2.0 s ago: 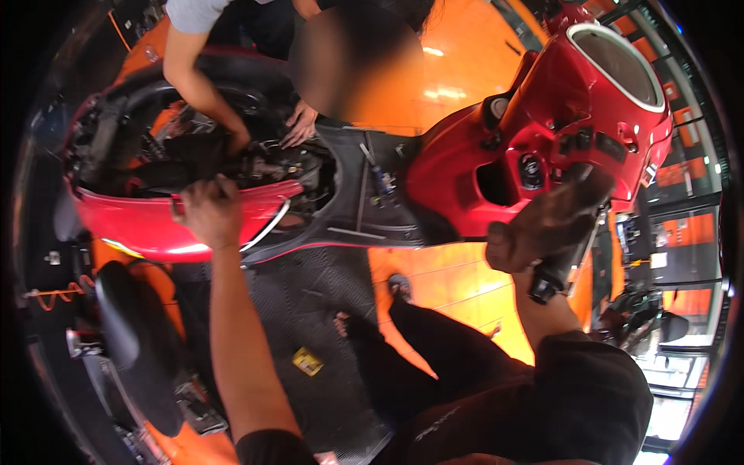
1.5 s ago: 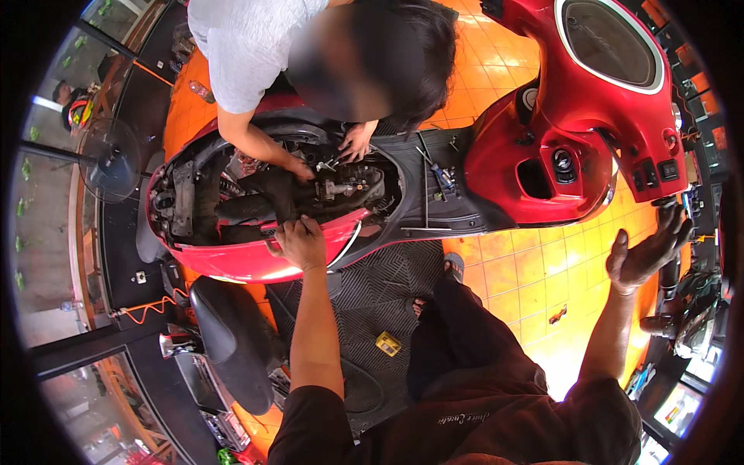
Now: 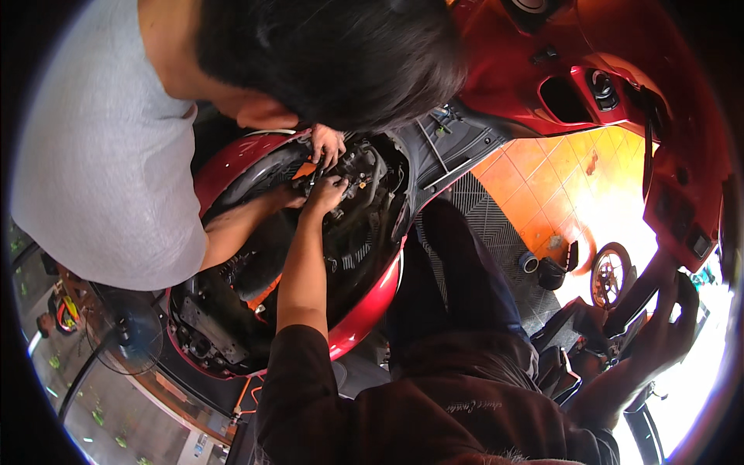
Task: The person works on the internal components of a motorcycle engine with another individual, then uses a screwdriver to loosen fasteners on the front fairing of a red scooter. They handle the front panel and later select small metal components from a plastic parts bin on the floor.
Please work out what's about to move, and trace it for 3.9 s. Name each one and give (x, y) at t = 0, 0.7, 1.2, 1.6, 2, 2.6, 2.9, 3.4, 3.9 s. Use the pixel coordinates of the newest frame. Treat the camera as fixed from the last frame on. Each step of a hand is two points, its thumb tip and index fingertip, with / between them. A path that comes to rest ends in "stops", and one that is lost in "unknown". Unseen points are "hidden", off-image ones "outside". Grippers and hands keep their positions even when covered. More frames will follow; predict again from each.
screwdriver with blue-black handle: (427, 108) (427, 108) (418, 104) (444, 111) (379, 188) (364, 185) hidden hidden hidden
right hand: (651, 283)/(662, 279) (448, 161)/(458, 143) (432, 116)/(427, 102) (443, 130)/(448, 118) (385, 195)/(387, 191) (368, 200)/(375, 201) (369, 190)/(377, 191) (363, 199)/(369, 196) (357, 188)/(364, 189)

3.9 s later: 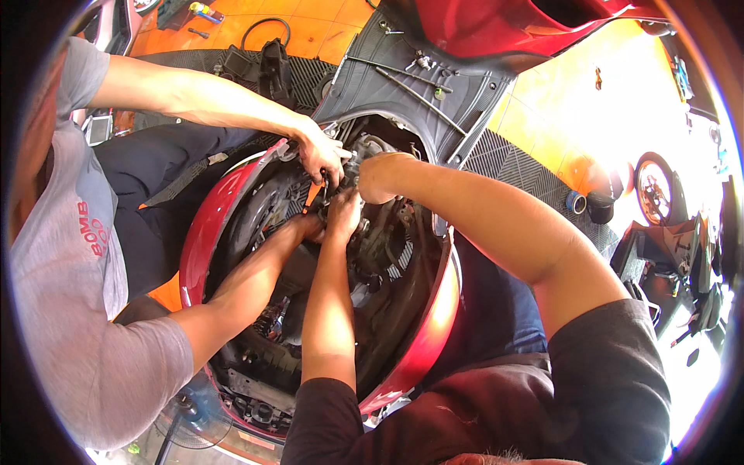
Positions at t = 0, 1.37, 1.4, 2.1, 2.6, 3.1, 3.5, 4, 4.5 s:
screwdriver with blue-black handle: hidden (522, 207) (513, 195) (442, 91) (442, 91) (437, 78) (434, 76) (437, 82) (444, 83)
left hand: (357, 185)/(360, 196) (459, 256)/(452, 226) (475, 264)/(470, 229) (460, 253)/(462, 233) (469, 255)/(465, 228) (475, 256)/(466, 231) (477, 257)/(466, 230) (474, 260)/(464, 231) (470, 248)/(458, 225)
right hand: (372, 190)/(380, 188) (519, 220)/(528, 207) (513, 212)/(520, 198) (456, 82)/(452, 64) (455, 69)/(451, 58) (440, 98)/(439, 92) (437, 91)/(433, 81) (435, 97)/(437, 79) (439, 94)/(443, 83)

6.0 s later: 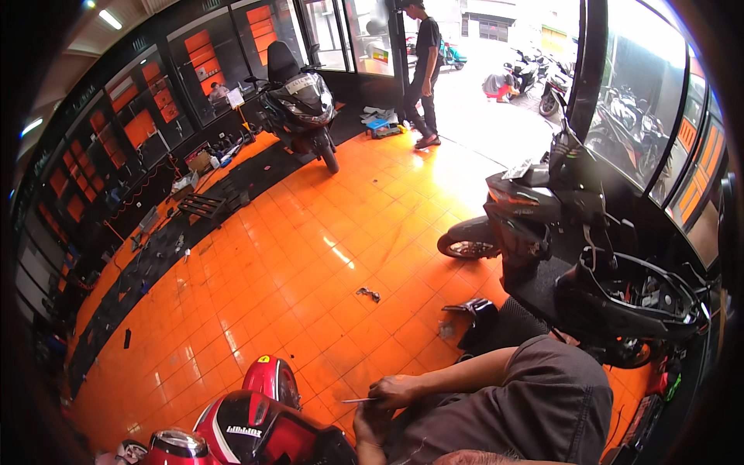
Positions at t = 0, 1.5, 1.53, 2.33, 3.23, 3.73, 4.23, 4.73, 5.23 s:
screwdriver with blue-black handle: (370, 400) (222, 249) (222, 253) (178, 382) (166, 397) (166, 395) (162, 378) (181, 382) (175, 373)
small round emblem cap: hidden hidden hidden (192, 427) (192, 427) (194, 427) (184, 391) (196, 396) (195, 382)
left hand: (358, 404)/(372, 395) (233, 278)/(237, 275) (232, 283)/(235, 280) (205, 425)/(205, 421) (211, 436)/(211, 432) (209, 431)/(209, 430) (193, 397)/(195, 405) (201, 400)/(204, 407) (205, 389)/(208, 387)
right hand: (376, 407)/(375, 401) (240, 267)/(244, 271) (239, 271)/(244, 274) (196, 381)/(192, 392) (191, 392)/(187, 404) (180, 398)/(186, 407) (188, 386)/(189, 390) (207, 387)/(207, 395) (201, 384)/(200, 386)

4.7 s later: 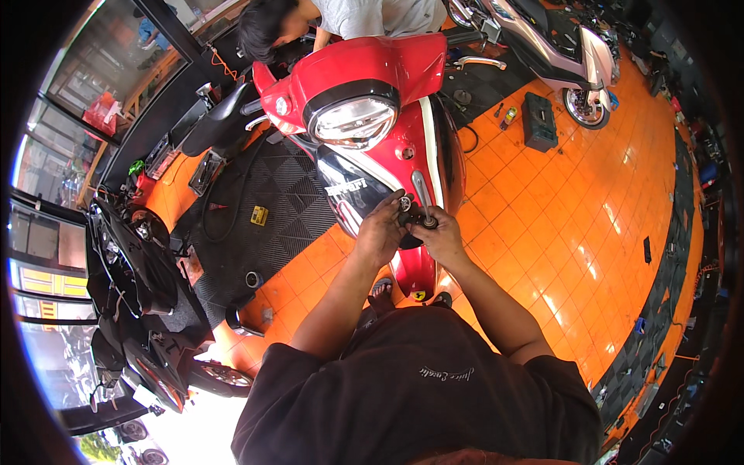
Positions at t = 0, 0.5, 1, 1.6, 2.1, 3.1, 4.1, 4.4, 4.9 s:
screwdriver with blue-black handle: (427, 213) (438, 222) (446, 214) (419, 155) (424, 160) (420, 161) (429, 162) stops
small round emblem cap: (405, 203) (413, 226) (424, 211) (408, 153) stops
left hand: (394, 201)/(403, 193) (403, 222)/(407, 227) (415, 207)/(418, 216) (376, 239)/(385, 239) (375, 242)/(383, 244) (372, 253)/(380, 256) (379, 252)/(386, 258) (389, 201)/(390, 206) (406, 167)/(403, 163)
right hand: (409, 226)/(412, 215) (417, 227)/(420, 223) (425, 214)/(424, 203) (408, 156)/(413, 156) (407, 162)/(413, 156) (398, 159)/(406, 159) (412, 160)/(414, 157) (406, 163)/(409, 158) (415, 166)/(420, 162)

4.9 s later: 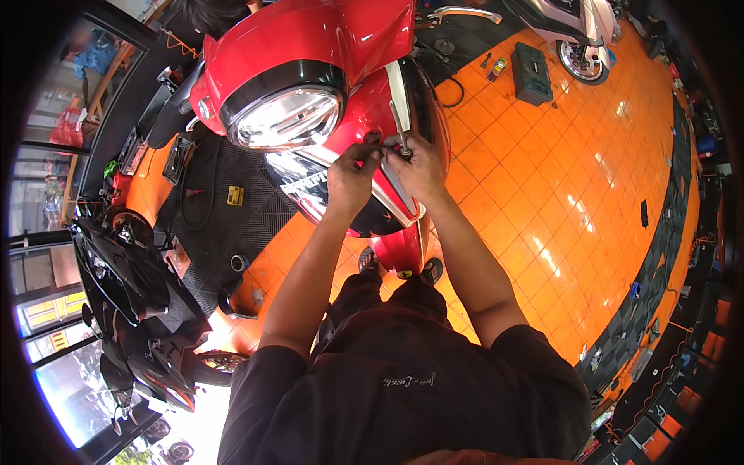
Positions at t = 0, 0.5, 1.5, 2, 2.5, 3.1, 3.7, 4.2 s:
screwdriver with blue-black handle: (403, 145) (401, 139) (395, 127) (401, 137) (401, 144) (403, 147) (403, 156) (402, 156)
left hand: (374, 152)/(371, 145) (373, 150)/(370, 154) (373, 146)/(362, 151) (367, 145)/(359, 154) (371, 146)/(360, 150) (370, 147)/(362, 155) (373, 152)/(371, 140) (371, 154)/(370, 144)

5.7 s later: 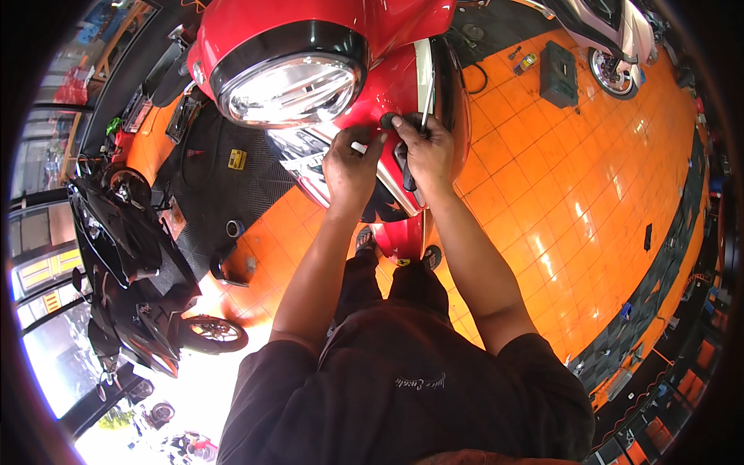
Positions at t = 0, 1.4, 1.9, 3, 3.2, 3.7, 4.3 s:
screwdriver with blue-black handle: (421, 133) (420, 154) (419, 161) (400, 308) (392, 301) (405, 295) (419, 222)
small round emblem cap: (388, 121) (392, 118) (392, 118) hidden hidden hidden (401, 188)
left hand: (383, 139)/(364, 134) (377, 127)/(369, 133) (381, 126)/(366, 131) (359, 127)/(349, 133) (362, 126)/(348, 129) (361, 134)/(344, 131) (395, 201)/(390, 189)
right hand: (396, 118)/(401, 125) (401, 117)/(403, 116) (403, 123)/(403, 120) (401, 287)/(400, 286) (384, 303)/(383, 303) (405, 274)/(406, 273) (410, 191)/(405, 185)

